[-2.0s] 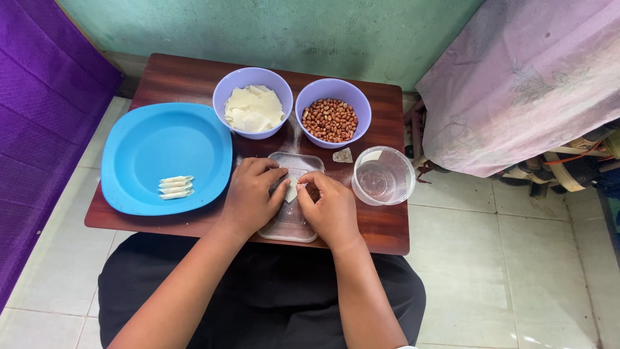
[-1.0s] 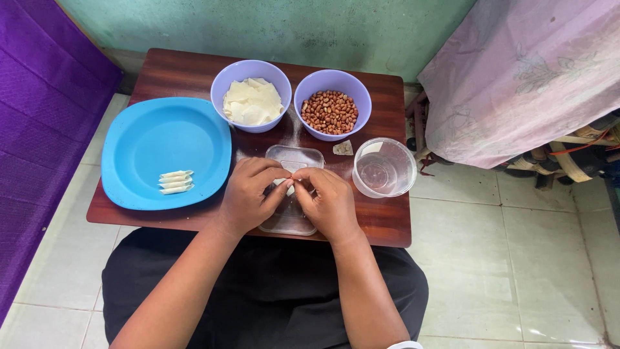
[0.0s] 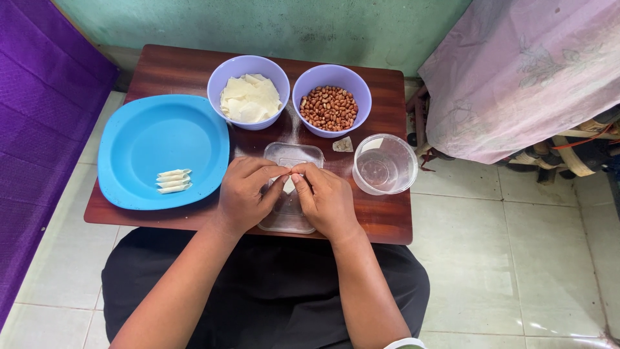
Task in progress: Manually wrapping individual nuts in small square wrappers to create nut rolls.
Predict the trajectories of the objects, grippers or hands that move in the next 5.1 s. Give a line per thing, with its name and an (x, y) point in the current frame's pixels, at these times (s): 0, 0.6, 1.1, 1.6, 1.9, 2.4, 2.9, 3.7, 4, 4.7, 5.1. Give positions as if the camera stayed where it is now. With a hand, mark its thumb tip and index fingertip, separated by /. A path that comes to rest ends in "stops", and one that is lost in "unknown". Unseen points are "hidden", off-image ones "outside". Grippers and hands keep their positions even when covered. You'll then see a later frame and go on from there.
left hand: (285, 174)/(288, 172) (287, 174)/(288, 168) (288, 175)/(288, 175) (287, 175)/(287, 181) (284, 174)/(284, 181) (286, 179)/(282, 187) (286, 177)/(285, 181) (281, 173)/(282, 175) (272, 181)/(274, 182) (286, 177)/(289, 174) (282, 177)/(286, 173)

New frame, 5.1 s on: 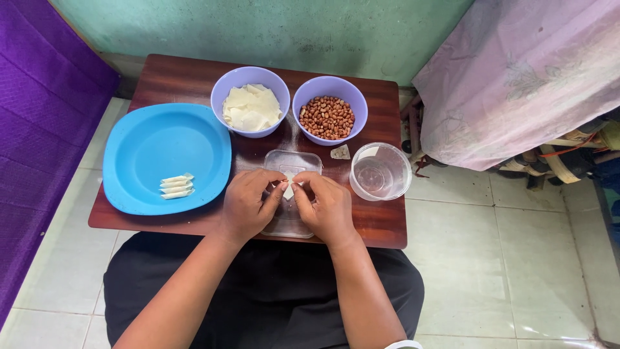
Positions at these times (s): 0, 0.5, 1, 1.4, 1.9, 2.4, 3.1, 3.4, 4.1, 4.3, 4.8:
right hand: (294, 183)/(294, 181) (294, 186)/(294, 179) (290, 192)/(299, 199) (291, 193)/(298, 198) (289, 194)/(298, 198) (292, 192)/(300, 197) (292, 192)/(301, 197) (293, 195)/(299, 159) (292, 188)/(290, 178) stops

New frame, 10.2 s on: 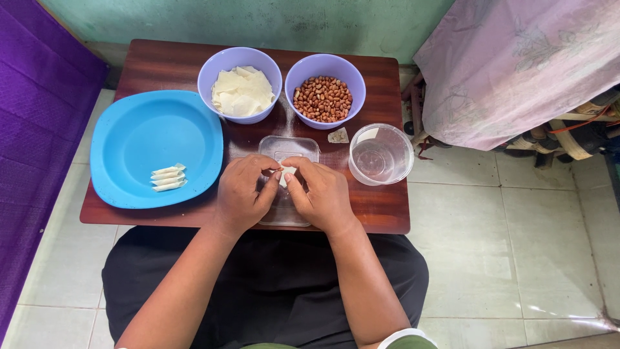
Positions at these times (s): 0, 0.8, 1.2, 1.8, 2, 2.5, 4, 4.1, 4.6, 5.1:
left hand: (278, 171)/(279, 168) (279, 170)/(281, 167) (283, 175)/(287, 167) (283, 176)/(290, 166) (283, 175)/(290, 164) (285, 178)/(291, 158) (279, 173)/(287, 155) (279, 171)/(285, 160) (279, 169)/(285, 169) (280, 167)/(282, 168)

